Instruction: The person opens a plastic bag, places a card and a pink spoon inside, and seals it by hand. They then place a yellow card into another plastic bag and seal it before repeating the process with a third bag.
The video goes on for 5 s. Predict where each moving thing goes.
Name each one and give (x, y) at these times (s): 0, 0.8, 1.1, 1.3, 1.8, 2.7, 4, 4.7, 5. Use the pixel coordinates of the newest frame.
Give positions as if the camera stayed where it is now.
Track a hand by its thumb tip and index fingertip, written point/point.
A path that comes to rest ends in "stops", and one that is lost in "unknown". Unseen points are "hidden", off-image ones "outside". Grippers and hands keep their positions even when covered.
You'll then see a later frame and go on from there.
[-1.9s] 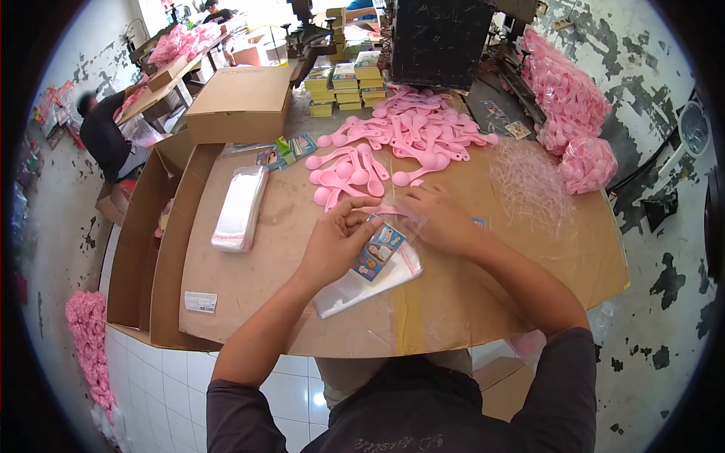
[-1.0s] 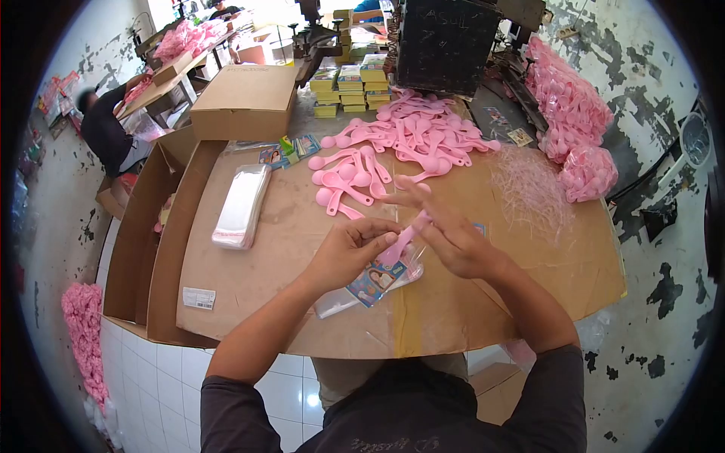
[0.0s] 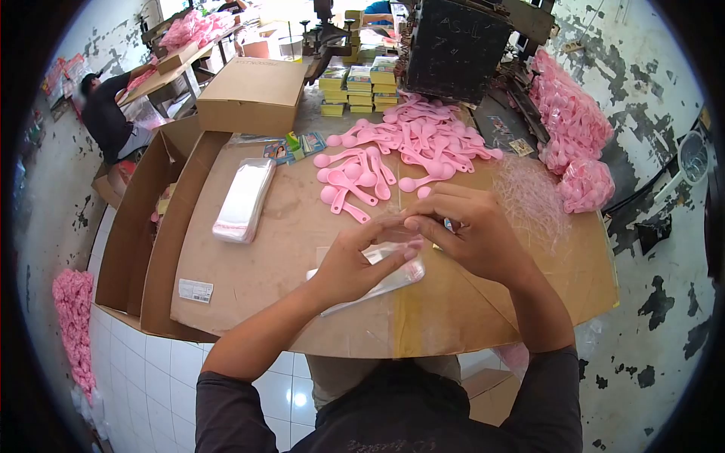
clear plastic bag: (394, 246) (387, 263) (386, 269) (394, 261) (408, 253) (413, 256) (410, 243) hidden hidden
blue picture card with yellow back: (389, 277) (385, 273) (383, 276) (394, 264) (408, 258) (412, 258) (410, 247) hidden hidden
pink plastic spoon: (408, 245) (401, 250) (401, 250) (402, 239) (413, 232) (420, 234) (419, 218) hidden hidden
left hand: (407, 256)/(412, 218) (402, 248)/(403, 212) (400, 241)/(402, 223) (399, 234)/(400, 222) (402, 229)/(405, 217) (387, 236)/(392, 225) (394, 224)/(396, 208) (323, 177)/(328, 164) (384, 261)/(380, 241)
right hand: (417, 224)/(414, 212) (439, 202)/(441, 194) (542, 190)/(540, 180) (551, 191)/(552, 169) (423, 233)/(415, 225) (439, 233)/(428, 227) (425, 243)/(418, 221) (471, 235)/(469, 217) (470, 235)/(468, 219)

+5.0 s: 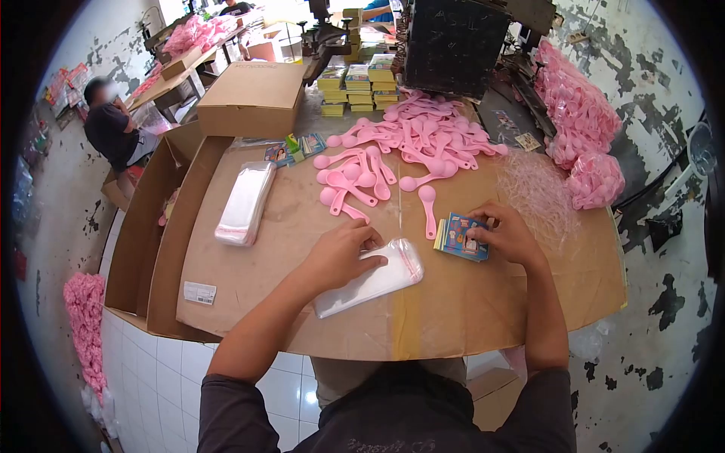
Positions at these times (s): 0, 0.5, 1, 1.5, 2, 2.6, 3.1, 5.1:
clear plastic bag: (369, 279) (369, 275) (366, 284) (370, 281) (365, 278) (364, 269) (376, 285) (401, 275)
blue picture card with yellow back: (466, 234) (469, 232) (436, 239) (407, 243) (376, 261) (370, 253) (387, 276) (398, 279)
pink plastic spoon: (428, 208) (428, 208) (428, 208) (428, 208) (428, 208) (426, 205) (399, 257) hidden
left hand: (382, 263)/(379, 242) (386, 251)/(384, 237) (398, 252)/(395, 217) (397, 249)/(396, 213) (392, 248)/(394, 219) (387, 239)/(388, 217) (399, 252)/(407, 235) (391, 240)/(393, 211)
right hand: (472, 235)/(470, 219) (478, 219)/(477, 209) (441, 234)/(438, 218) (430, 234)/(427, 223) (423, 224)/(424, 216) (450, 197)/(442, 193) (412, 230)/(389, 204) (558, 196)/(558, 176)

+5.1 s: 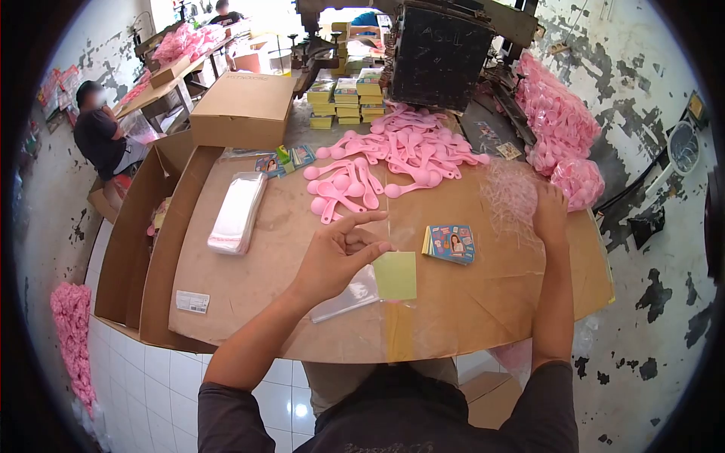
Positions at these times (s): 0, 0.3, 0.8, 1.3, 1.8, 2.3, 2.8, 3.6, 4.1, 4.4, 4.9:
clear plastic bag: (395, 275) (396, 269) (401, 262) (404, 266) (405, 269) (397, 246) (165, 185) hidden hidden hidden hidden
blue picture card with yellow back: (395, 275) (396, 269) (401, 261) (404, 269) (405, 267) (397, 244) (168, 184) hidden hidden hidden hidden
pink plastic spoon: hidden hidden (403, 286) (401, 293) (403, 297) (398, 275) (159, 183) hidden hidden hidden hidden
blue picture card with yellow back: (452, 243) (452, 243) (452, 243) (452, 243) (452, 243) (452, 243) (452, 243) (461, 233) (448, 227) (441, 229) (425, 246)
left hand: (384, 244)/(384, 217) (385, 241)/(381, 214) (384, 242)/(389, 231) (378, 244)/(389, 234) (383, 244)/(391, 236) (381, 235)/(384, 211) (200, 171)/(210, 153) (368, 262)/(363, 256) (385, 250)/(382, 232) (387, 254)/(385, 232) (389, 258)/(390, 235)
right hand: (539, 200)/(538, 182) (441, 241)/(432, 221) (417, 237)/(411, 232) (425, 236)/(414, 234) (423, 241)/(414, 235) (417, 249)/(404, 232) (456, 228)/(453, 209) (461, 225)/(462, 215) (439, 226)/(438, 218) (439, 227)/(440, 217) (427, 244)/(425, 232)

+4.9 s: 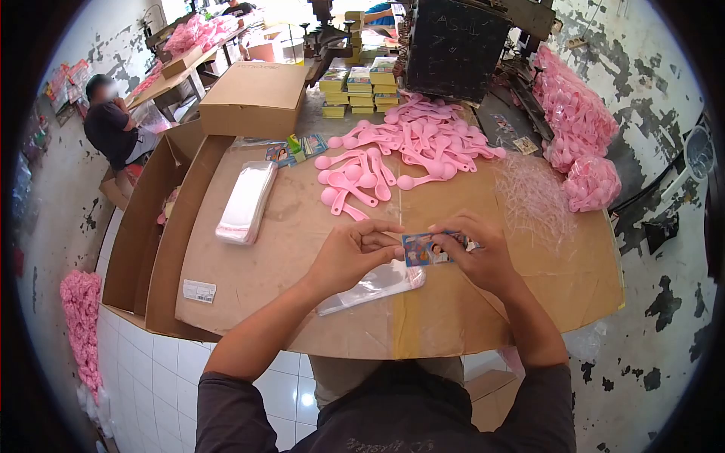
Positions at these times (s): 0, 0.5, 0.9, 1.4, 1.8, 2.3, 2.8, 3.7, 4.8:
clear plastic bag: (372, 283) (391, 275) (384, 275) (384, 263) (376, 269) (372, 279) (371, 286) (393, 253) (404, 283)
blue picture card with yellow back: (432, 248) (418, 262) (387, 267) (384, 251) (377, 255) (385, 268) (384, 277) (384, 259) (396, 290)
pink plastic spoon: (417, 181) (417, 181) (417, 181) (415, 181) (427, 207) (427, 234) (431, 232) (406, 257) hidden
left hand: (399, 253)/(401, 229) (404, 259)/(409, 230) (394, 239)/(389, 212) (387, 235)/(388, 218) (389, 234)/(389, 220) (396, 248)/(402, 235) (402, 256)/(410, 239) (389, 246)/(401, 210) (399, 259)/(404, 220)
right hand: (439, 240)/(437, 228) (426, 252)/(419, 239) (410, 261)/(407, 242) (432, 185)/(420, 176) (442, 204)/(430, 199) (442, 228)/(430, 222) (433, 200)/(427, 193) (422, 234)/(416, 228) (456, 191)/(459, 183)

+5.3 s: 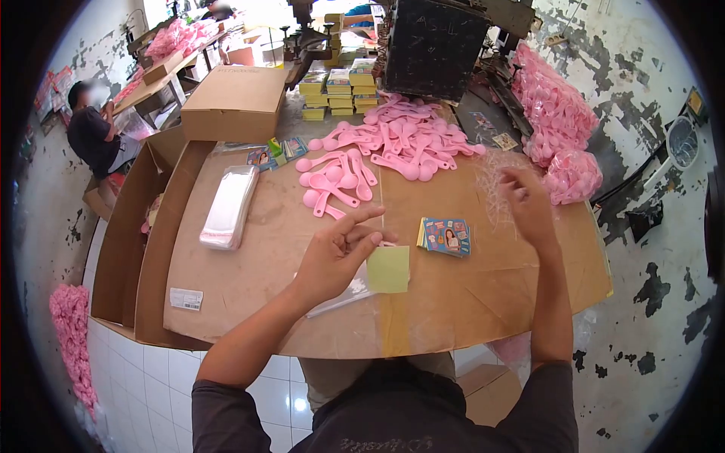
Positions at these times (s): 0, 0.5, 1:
left hand: (379, 240)/(381, 210) (377, 233)/(380, 219) (371, 235)/(381, 228)
right hand: (505, 191)/(503, 172) (407, 235)/(399, 224) (419, 232)/(409, 230)

